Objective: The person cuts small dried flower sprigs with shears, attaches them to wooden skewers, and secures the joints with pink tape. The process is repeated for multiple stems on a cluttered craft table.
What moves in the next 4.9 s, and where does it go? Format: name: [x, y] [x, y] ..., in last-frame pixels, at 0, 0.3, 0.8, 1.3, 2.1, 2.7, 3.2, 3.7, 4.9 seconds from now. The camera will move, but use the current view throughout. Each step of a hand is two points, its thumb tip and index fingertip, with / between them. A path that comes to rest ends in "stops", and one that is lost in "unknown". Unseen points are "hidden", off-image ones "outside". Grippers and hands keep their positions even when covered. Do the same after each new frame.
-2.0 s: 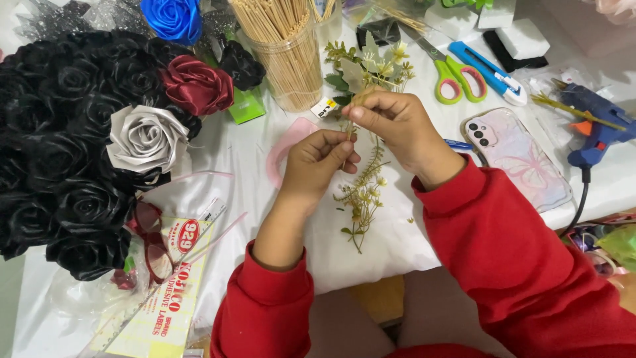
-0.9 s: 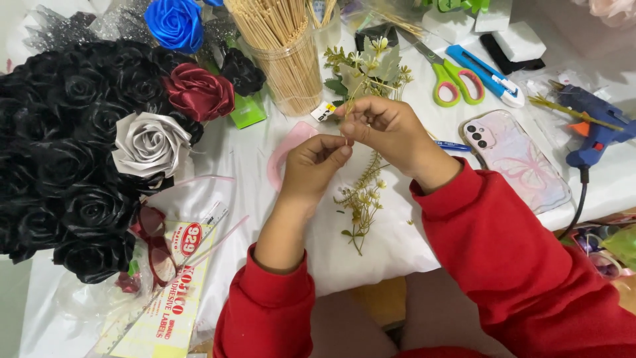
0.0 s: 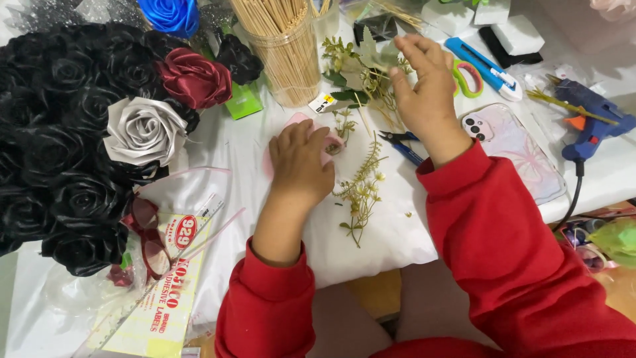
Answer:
green fern-like sprig: [370, 159] [370, 159] [370, 159] [370, 159] [370, 159] [374, 166] [357, 152] [341, 156] [342, 157]
small flower sprig on a skewer: [378, 73] [348, 95] [343, 95] [370, 88] stops
left hand: [327, 164]/[329, 136] [308, 153]/[311, 122] [312, 159]/[307, 125] [333, 148]/[325, 122] [359, 167]/[356, 146] [358, 177]/[367, 165] [346, 153]/[356, 141] [319, 159]/[306, 129] [317, 131]/[312, 117]
right hand: [395, 69]/[396, 40] [361, 99]/[359, 94] [353, 121]/[341, 104] [501, 69]/[512, 52] [420, 173]/[434, 146] [415, 128]/[413, 115] [374, 156]/[370, 129] [372, 140]/[369, 134] [333, 19]/[334, 18]

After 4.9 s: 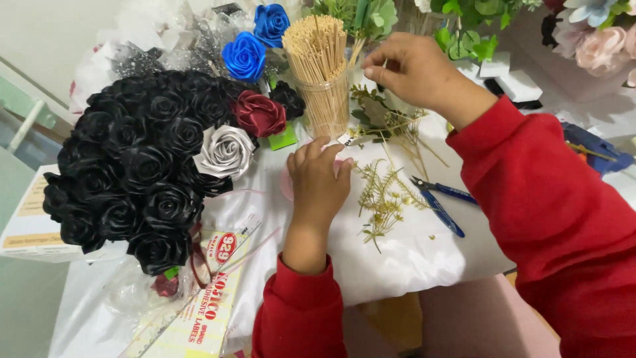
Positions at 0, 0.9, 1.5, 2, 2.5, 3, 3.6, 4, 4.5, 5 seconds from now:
left hand: [348, 162]/[343, 150] [350, 157]/[346, 146] [351, 159]/[346, 147] [350, 160]/[346, 147] [350, 160]/[346, 147] [350, 161]/[346, 148] [350, 160]/[345, 147] [354, 154]/[355, 147] [383, 167]/[393, 170] [380, 171]/[385, 173]
right hand: [368, 74]/[368, 73] [328, 71]/[340, 68] [329, 66]/[348, 63] [331, 60]/[344, 69] [329, 71]/[339, 70] [329, 69]/[344, 75] [333, 56]/[345, 75] unknown

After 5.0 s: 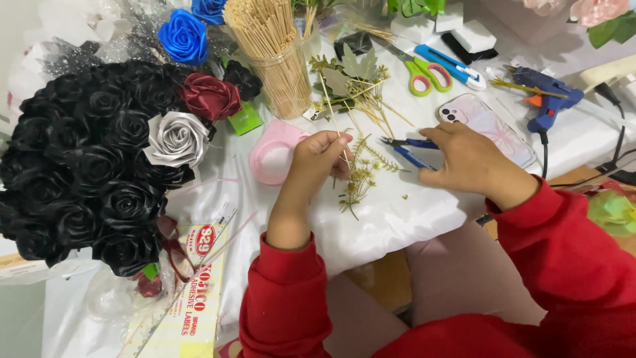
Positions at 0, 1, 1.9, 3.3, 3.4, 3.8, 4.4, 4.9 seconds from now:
blue-handled cutting pliers: [410, 150] [383, 157] [369, 163] [391, 134] [389, 134] [399, 112] stops
wooden skewer: [335, 121] [359, 138] [364, 171] [339, 143] [339, 143] [330, 136] [307, 124] [306, 122]
green fern-like sprig: [358, 151] [358, 151] [358, 151] [358, 151] [358, 151] [358, 151] [358, 151] [336, 165]
left hand: [345, 139]/[351, 140] [368, 155]/[376, 158] [367, 164]/[372, 174] [338, 143]/[346, 136] [338, 142]/[345, 135] [328, 133]/[334, 124] [302, 120]/[304, 103] [306, 121]/[302, 106]
right hand: [418, 173]/[424, 134] [384, 151]/[394, 175] [379, 159]/[397, 186] [399, 145]/[412, 122] [396, 145]/[408, 122] [383, 139]/[387, 119] [341, 129]/[329, 123] [343, 164]/[338, 162]

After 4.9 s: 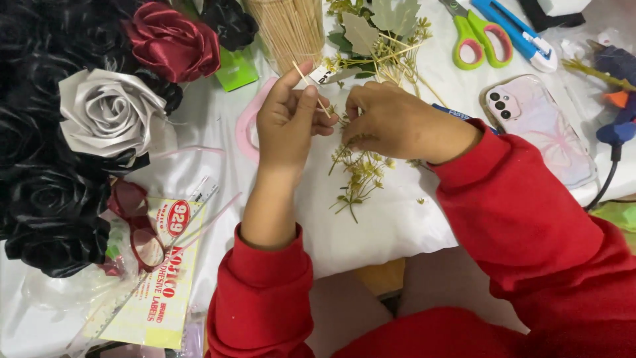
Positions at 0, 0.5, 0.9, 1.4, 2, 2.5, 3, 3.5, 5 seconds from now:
wooden skewer: [311, 88] [312, 92] [315, 93] [332, 107] [323, 105] [293, 96] [302, 105] [314, 112] [339, 102]
green fern-like sprig: [342, 151] [352, 150] [354, 97] [372, 87] [367, 100] [387, 67] [375, 87] [375, 91] [378, 74]
left hand: [312, 89]/[308, 65] [311, 92]/[316, 75] [318, 97]/[322, 82] [335, 107]/[336, 93] [326, 102]/[324, 82] [302, 88]/[292, 93] [325, 98]/[313, 93] [335, 103]/[330, 94] [331, 112]/[347, 106]
right hand: [351, 148]/[345, 145] [356, 140]/[351, 142] [356, 91]/[351, 88] [359, 83]/[358, 53] [353, 90]/[343, 82] [368, 74]/[365, 57] [355, 84]/[352, 78] [357, 81]/[346, 73] [362, 68]/[360, 74]

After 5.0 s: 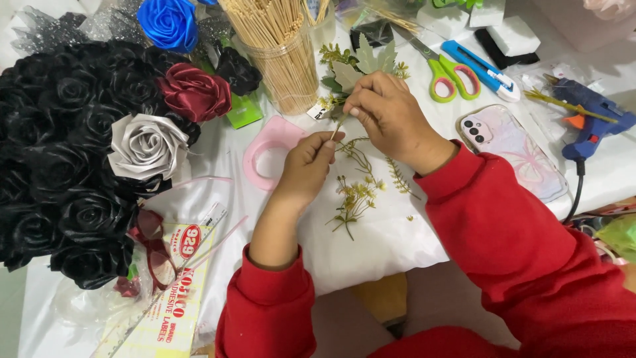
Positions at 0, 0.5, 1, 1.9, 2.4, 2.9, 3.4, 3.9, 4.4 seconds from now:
wooden skewer: [334, 134] [322, 137] [328, 143] [329, 135] [301, 130] [277, 125] stops
green fern-like sprig: [347, 109] [338, 113] [341, 121] hidden hidden [297, 109] stops
left hand: [327, 142]/[341, 137] [320, 142]/[332, 149] [325, 147]/[336, 154] [329, 138]/[331, 133] [286, 130]/[287, 133] [274, 130]/[276, 133] [272, 137]/[275, 137] [270, 142]/[272, 134] [269, 147]/[271, 134]
right hand: [350, 105]/[349, 110] [344, 115]/[338, 94] [335, 127]/[340, 137] [340, 122]/[344, 130] [330, 128]/[332, 113] [317, 155]/[311, 145] [313, 149]/[324, 150] [336, 138]/[341, 141] [334, 126]/[340, 127]

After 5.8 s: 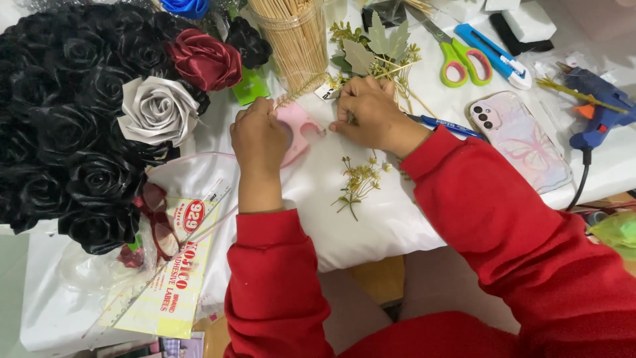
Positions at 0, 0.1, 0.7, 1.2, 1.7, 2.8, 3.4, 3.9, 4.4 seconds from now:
wooden skewer: [273, 107] [274, 107] [275, 107] [288, 98] [331, 115] [322, 121] stops
green fern-like sprig: [300, 92] [299, 91] [302, 90] [309, 64] [334, 60] [305, 60] [319, 63] [318, 61] [312, 64]
small piece of clear tape: hidden hidden [328, 126] [335, 101] [337, 108] [340, 97] [334, 99] [329, 97] [326, 101]
left hand: [271, 116]/[273, 116] [271, 116]/[273, 115] [271, 118]/[274, 117] [287, 103]/[286, 105] [327, 108]/[329, 114] [320, 105]/[323, 109] [329, 107]/[328, 111] stops
right hand: [336, 128]/[347, 123] [333, 128]/[345, 125] [333, 122]/[344, 121] [334, 106]/[345, 106] [338, 112]/[346, 118] [356, 90]/[351, 108] [340, 93]/[341, 100] [367, 65]/[343, 84] [383, 52]/[352, 61]

